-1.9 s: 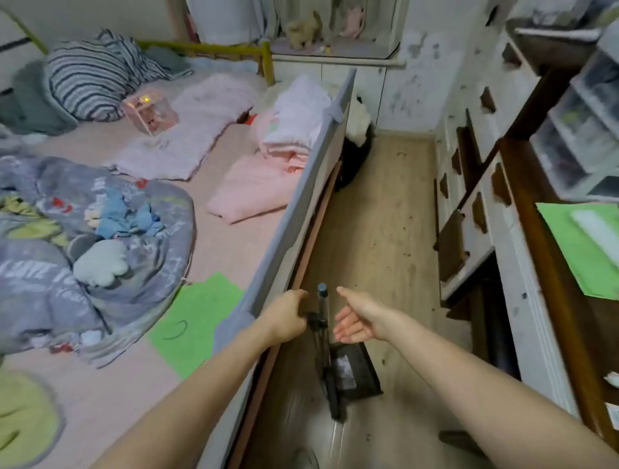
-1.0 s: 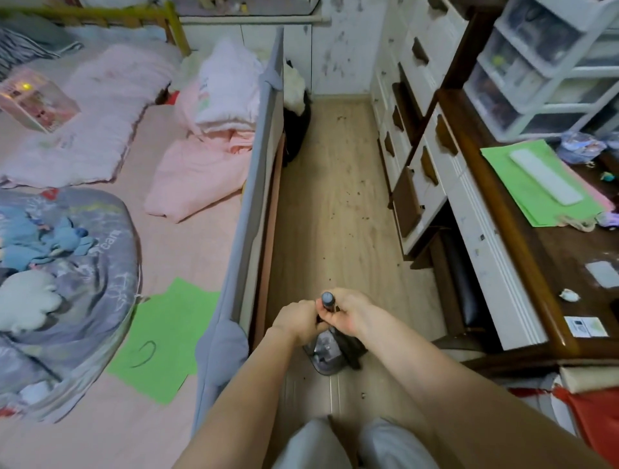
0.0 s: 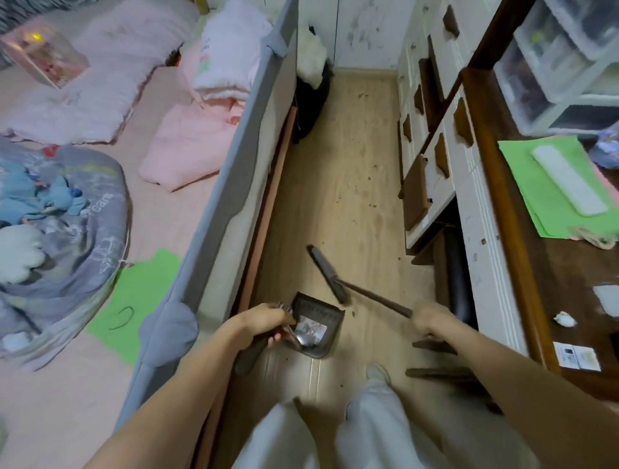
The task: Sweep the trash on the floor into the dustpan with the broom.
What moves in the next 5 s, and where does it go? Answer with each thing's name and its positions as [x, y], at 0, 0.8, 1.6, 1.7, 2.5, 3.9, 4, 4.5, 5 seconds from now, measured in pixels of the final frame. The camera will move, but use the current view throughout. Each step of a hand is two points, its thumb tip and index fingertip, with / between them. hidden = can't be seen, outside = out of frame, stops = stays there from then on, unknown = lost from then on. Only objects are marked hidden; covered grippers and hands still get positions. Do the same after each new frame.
dark long-handled broom: [353, 287] [319, 315] [277, 326] [284, 312] [315, 373] [356, 346] [363, 367] [369, 299] [309, 297]
dark long-handled dustpan: [310, 329] [337, 393] [287, 370] [291, 370] [287, 416] [325, 437] [328, 430] [329, 381] [328, 339]
left hand: [293, 324]/[292, 330] [296, 385]/[307, 390] [261, 368]/[258, 357] [261, 358]/[257, 347] [256, 386]/[250, 376] [290, 411]/[285, 400] [292, 406]/[286, 394] [305, 380]/[298, 364] [306, 345]/[300, 329]
right hand: [416, 321]/[416, 322] [375, 295]/[368, 292] [324, 314]/[311, 313] [330, 305]/[319, 305] [368, 338]/[356, 340] [418, 313]/[399, 313] [421, 324]/[401, 328] [424, 296]/[412, 293] [365, 282]/[349, 285]

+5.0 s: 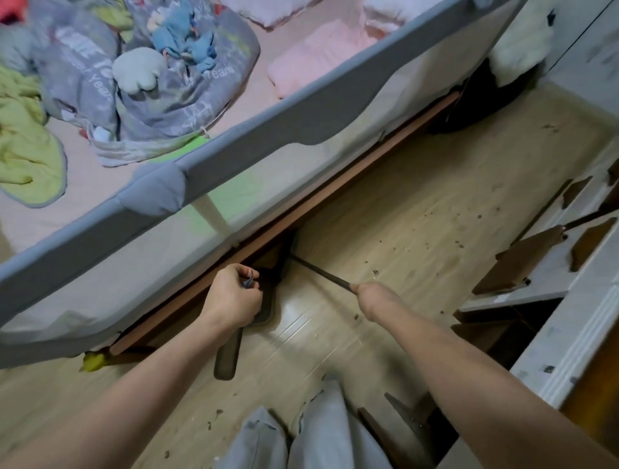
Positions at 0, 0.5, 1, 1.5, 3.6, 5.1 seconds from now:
dark long-handled broom: [308, 265] [353, 231] [319, 276] [323, 227] [292, 332] hidden
dark long-handled dustpan: [263, 302] [297, 257] [317, 268] [315, 262] [354, 170] [376, 163]
left hand: [251, 294]/[259, 277] [286, 257]/[294, 243] [311, 243]/[317, 237] [305, 237]/[314, 234] [341, 191]/[342, 198] [373, 204]/[376, 204]
right hand: [368, 294]/[353, 285] [392, 264]/[387, 261] [348, 277]/[333, 273] [361, 250]/[354, 248] [304, 345]/[297, 333] unknown

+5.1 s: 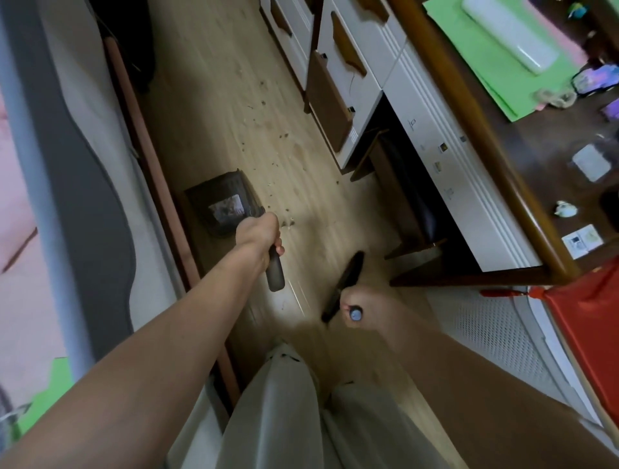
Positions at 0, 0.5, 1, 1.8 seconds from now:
dark long-handled broom: hidden [408, 211] [377, 203] [349, 209]
dark long-handled dustpan: [225, 206] [261, 181] [270, 174] [253, 174]
left hand: [273, 230]/[279, 229] [283, 188]/[275, 191] [316, 170]/[326, 173] [308, 166]/[313, 166]

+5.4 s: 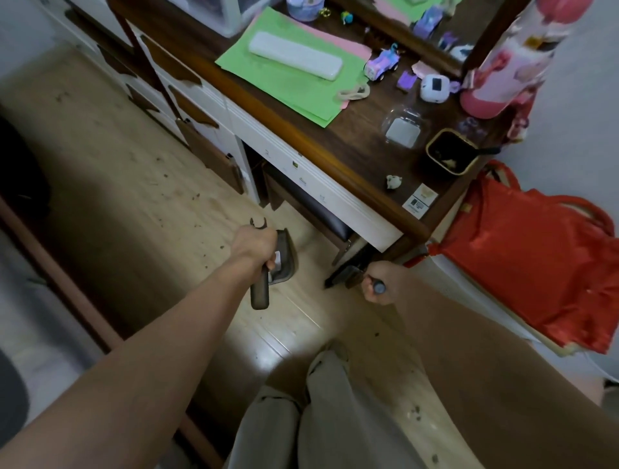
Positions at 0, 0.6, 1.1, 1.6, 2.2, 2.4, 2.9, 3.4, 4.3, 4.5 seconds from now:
dark long-handled broom: [352, 271] [287, 299] [230, 324] [171, 310] [210, 321] [206, 297] [165, 293] [173, 256] [162, 239] [160, 263]
dark long-handled dustpan: [278, 259] [196, 282] [97, 299] [24, 292] [54, 225] [60, 233] [46, 230] [49, 220] [76, 209] [61, 215]
left hand: [265, 243]/[273, 248] [178, 281]/[177, 284] [95, 345]/[88, 340] [29, 327]/[25, 332] [78, 279]/[75, 271] [71, 279]/[71, 273] [70, 288]/[69, 282] [85, 281]/[79, 275] [93, 263]/[90, 261] [99, 284]/[110, 292]

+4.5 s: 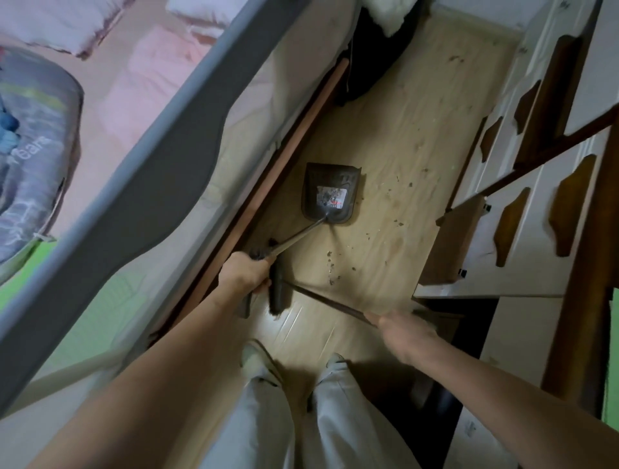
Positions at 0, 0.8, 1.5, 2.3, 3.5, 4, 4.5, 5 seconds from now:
dark long-handled broom: [309, 294] [268, 223] [267, 213] [266, 240] [326, 167] [324, 197] [346, 191] [353, 193]
dark long-handled dustpan: [330, 194] [295, 177] [298, 171] [331, 92] [371, 82] [384, 66] [383, 78] [391, 41]
left hand: [272, 255]/[266, 273] [235, 203]/[220, 217] [245, 183]/[229, 192] [266, 141]/[257, 160] [312, 126]/[303, 143] [320, 111]/[311, 130] [325, 114]/[319, 130] [323, 79]/[309, 99]
right hand: [391, 330]/[368, 311] [295, 271]/[294, 265] [290, 248]/[291, 247] [321, 263]/[317, 261] [358, 196]/[360, 199] [374, 221]/[375, 227] [399, 211]/[395, 209] [394, 246]/[391, 249]

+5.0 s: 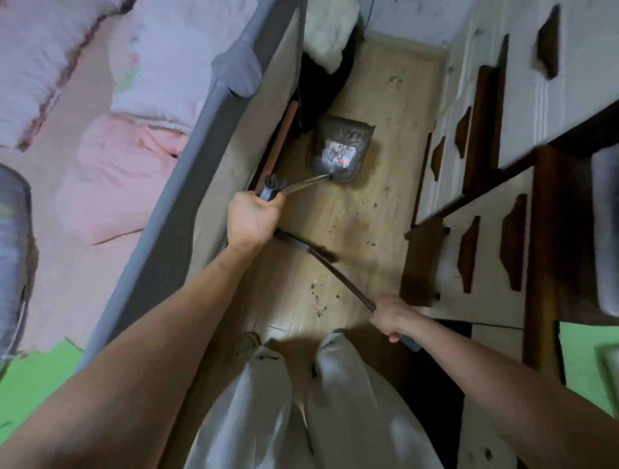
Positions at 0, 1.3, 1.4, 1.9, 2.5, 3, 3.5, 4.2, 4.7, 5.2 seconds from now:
dark long-handled broom: [329, 267] [274, 296] [285, 282] [294, 286] [295, 250] [339, 369] [362, 379] [372, 272] [387, 201] [417, 191]
dark long-handled dustpan: [339, 152] [320, 173] [317, 165] [314, 148] [313, 167] [363, 219] [379, 252] [382, 149] [411, 107] [417, 87]
left hand: [283, 188]/[275, 210] [287, 180]/[275, 195] [288, 175]/[276, 190] [282, 157]/[271, 173] [285, 179]/[272, 198] [333, 223]/[327, 237] [344, 239]/[338, 257] [354, 150]/[347, 168] [383, 107]/[377, 120] [382, 90]/[380, 102]
right hand: [375, 316]/[373, 315] [283, 295]/[282, 289] [286, 284]/[284, 280] [288, 302]/[286, 313] [300, 276]/[297, 276] [333, 393]/[329, 392] [344, 410]/[342, 407] [367, 267]/[370, 263] [394, 233]/[397, 226] [395, 212]/[400, 202]

